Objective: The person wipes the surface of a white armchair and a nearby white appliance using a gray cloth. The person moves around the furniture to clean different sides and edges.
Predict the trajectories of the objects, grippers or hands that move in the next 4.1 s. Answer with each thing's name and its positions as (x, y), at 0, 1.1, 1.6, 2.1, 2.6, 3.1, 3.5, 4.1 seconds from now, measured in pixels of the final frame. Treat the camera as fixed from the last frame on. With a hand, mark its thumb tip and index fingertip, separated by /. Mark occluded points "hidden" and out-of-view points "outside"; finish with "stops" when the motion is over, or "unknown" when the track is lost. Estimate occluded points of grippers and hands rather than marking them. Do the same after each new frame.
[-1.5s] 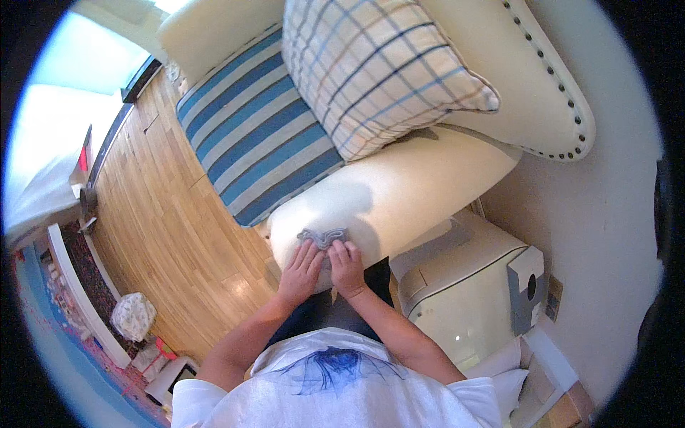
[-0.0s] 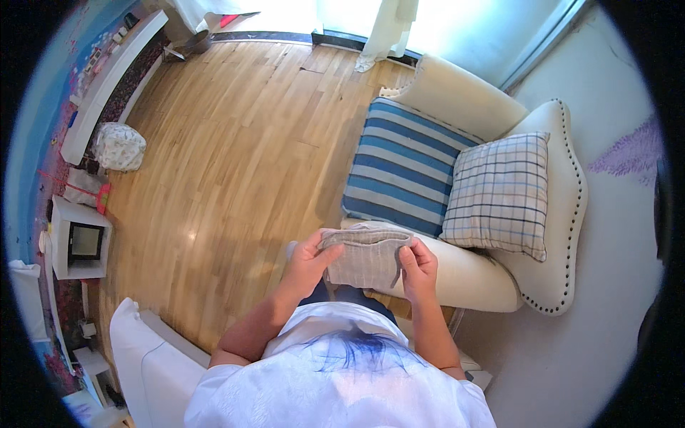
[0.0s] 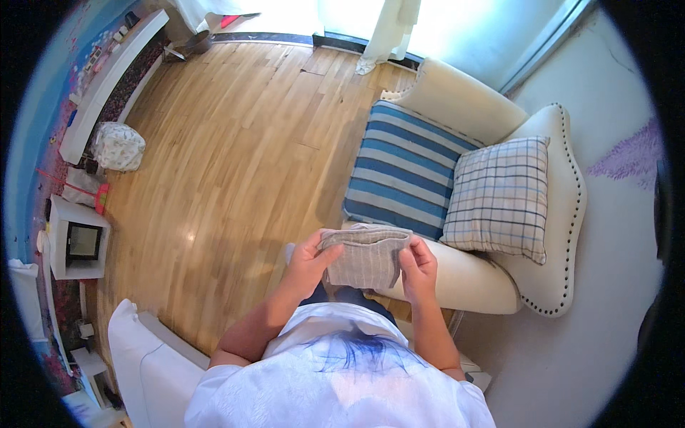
gray cloth: (365, 257) (244, 130) (319, 45) (341, 22) (354, 15) (407, 56) (439, 71) (443, 75)
left hand: (340, 249)/(342, 237) (233, 140)/(238, 131) (314, 56)/(317, 48) (327, 25)/(330, 19) (343, 12)/(346, 8) (398, 48)/(397, 43) (428, 69)/(426, 64) (434, 75)/(442, 71)
right hand: (398, 252)/(398, 241) (261, 125)/(261, 109) (334, 52)/(330, 39) (351, 28)/(357, 25) (361, 16)/(366, 19) (422, 59)/(424, 65) (448, 71)/(458, 74) (444, 84)/(449, 81)

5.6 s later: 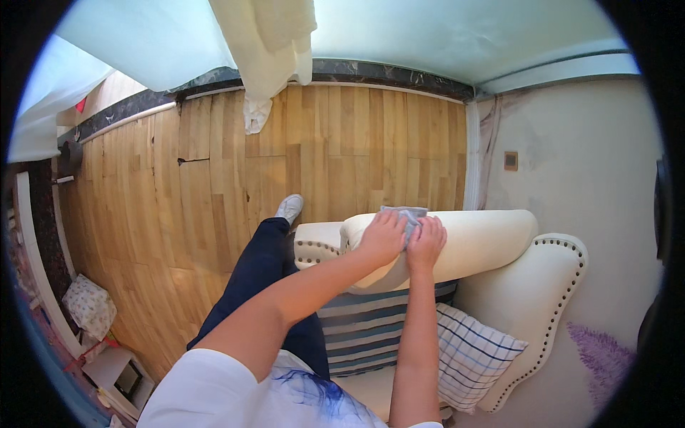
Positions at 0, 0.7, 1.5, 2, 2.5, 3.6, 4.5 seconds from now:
gray cloth: (407, 219) (398, 217) (421, 218) (386, 257) (422, 255) (426, 256) (434, 247)
left hand: (405, 235)/(404, 220) (390, 219)/(391, 216) (412, 227)/(411, 218) (371, 286)/(388, 270) (406, 277)/(422, 266) (406, 274)/(426, 267) (413, 259)/(432, 255)
right hand: (415, 229)/(422, 218) (399, 220)/(401, 211) (419, 229)/(424, 217) (371, 278)/(390, 274) (408, 269)/(422, 268) (416, 268)/(428, 266) (423, 261)/(434, 259)

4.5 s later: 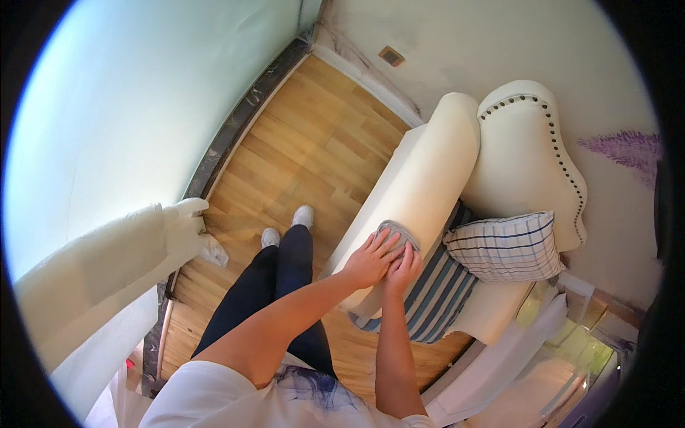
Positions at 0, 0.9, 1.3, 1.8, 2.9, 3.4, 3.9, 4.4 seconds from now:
gray cloth: (398, 238) (426, 195) (455, 143) (453, 170) (393, 285) (420, 205) (449, 108) (436, 130)
left hand: (391, 266)/(401, 247) (416, 220)/(428, 204) (447, 163)/(458, 149) (447, 190)/(458, 178) (375, 298)/(394, 293) (406, 228)/(419, 216) (443, 128)/(450, 109) (433, 152)/(437, 129)
right hand: (401, 254)/(408, 243) (428, 206)/(437, 196) (453, 158)/(461, 147) (451, 187)/(460, 178) (382, 292)/(397, 290) (420, 218)/(431, 208) (451, 118)/(453, 106) (440, 143)/(438, 129)

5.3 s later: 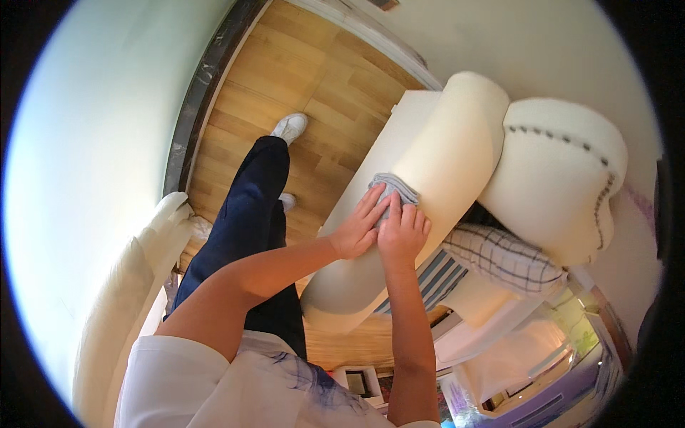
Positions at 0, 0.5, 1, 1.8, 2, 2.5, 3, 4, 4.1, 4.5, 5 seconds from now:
gray cloth: (393, 193) (360, 232) (339, 263) (313, 294) (312, 295) (321, 299) (332, 275) (355, 271) (356, 268) (370, 257) (415, 218)
left hand: (376, 230)/(389, 196) (348, 263)/(356, 233) (330, 292)/(336, 266) (309, 313)/(310, 292) (314, 313)/(311, 293) (324, 319)/(321, 301) (333, 298)/(332, 277) (355, 297)/(359, 280) (357, 295)/(362, 277) (368, 286)/(375, 266) (404, 254)/(421, 232)
right hand: (392, 212)/(397, 194) (361, 243)/(363, 233) (342, 281)/(341, 268) (313, 306)/(311, 296) (313, 308)/(311, 297) (330, 314)/(324, 305) (344, 291)/(336, 280) (353, 294)/(366, 280) (354, 291)/(368, 277) (367, 280)/(383, 264) (408, 240)/(427, 229)

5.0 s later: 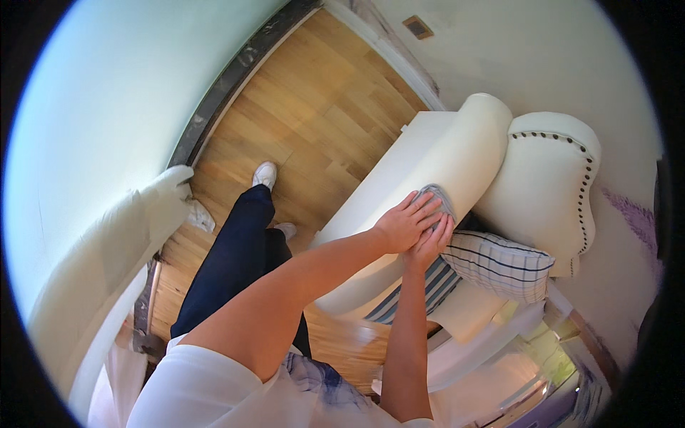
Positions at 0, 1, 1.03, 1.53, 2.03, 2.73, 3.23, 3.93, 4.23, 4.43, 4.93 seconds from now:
gray cloth: (436, 203) (488, 139) (488, 138) (467, 149) (567, 148) (572, 161) (575, 181) (573, 207) (568, 192) (572, 207) (572, 204)
left hand: (424, 235)/(441, 215) (479, 160)/(491, 151) (478, 159)/(490, 151) (471, 140)/(474, 125) (563, 130)/(571, 121) (582, 163)/(581, 166) (580, 167)/(583, 168) (573, 198)/(578, 198) (571, 184)/(575, 189) (572, 197)/(578, 201) (574, 193)/(577, 201)
right hand: (428, 224)/(444, 215) (480, 160)/(491, 155) (479, 160)/(491, 157) (470, 165)/(473, 168) (565, 166)/(572, 182) (572, 179)/(576, 186) (575, 176)/(573, 187) (570, 198)/(570, 214) (566, 182)/(566, 195) (568, 195)/(570, 208) (571, 193)/(568, 205)

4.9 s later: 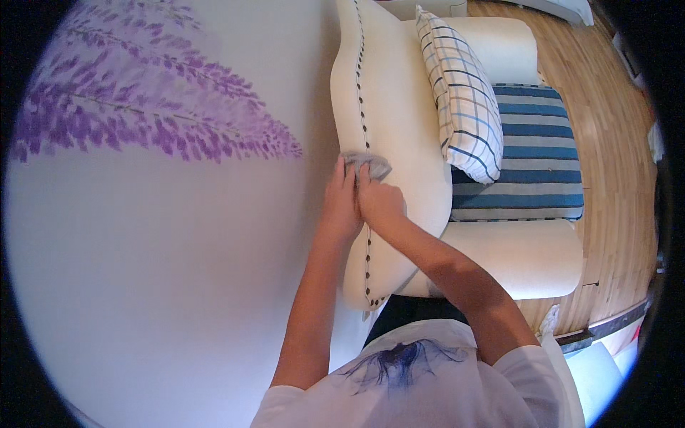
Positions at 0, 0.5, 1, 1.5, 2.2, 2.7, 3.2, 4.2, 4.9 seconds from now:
gray cloth: (364, 167) (358, 244) (368, 284) (380, 285) (377, 288) (391, 292) (373, 267) (373, 182) (363, 92)
left hand: (359, 186)/(352, 163) (348, 267)/(343, 243) (367, 302)/(360, 292) (378, 301)/(374, 294) (381, 299)/(375, 287) (386, 309)/(380, 297) (366, 285)/(363, 273) (369, 197)/(364, 183) (362, 101)/(358, 90)
right hand: (364, 190)/(368, 166) (358, 271)/(360, 241) (375, 298)/(376, 288) (383, 296)/(387, 292) (386, 293)/(391, 291) (400, 295)/(401, 288) (373, 283)/(374, 266) (375, 201)/(374, 180) (367, 114)/(366, 102)

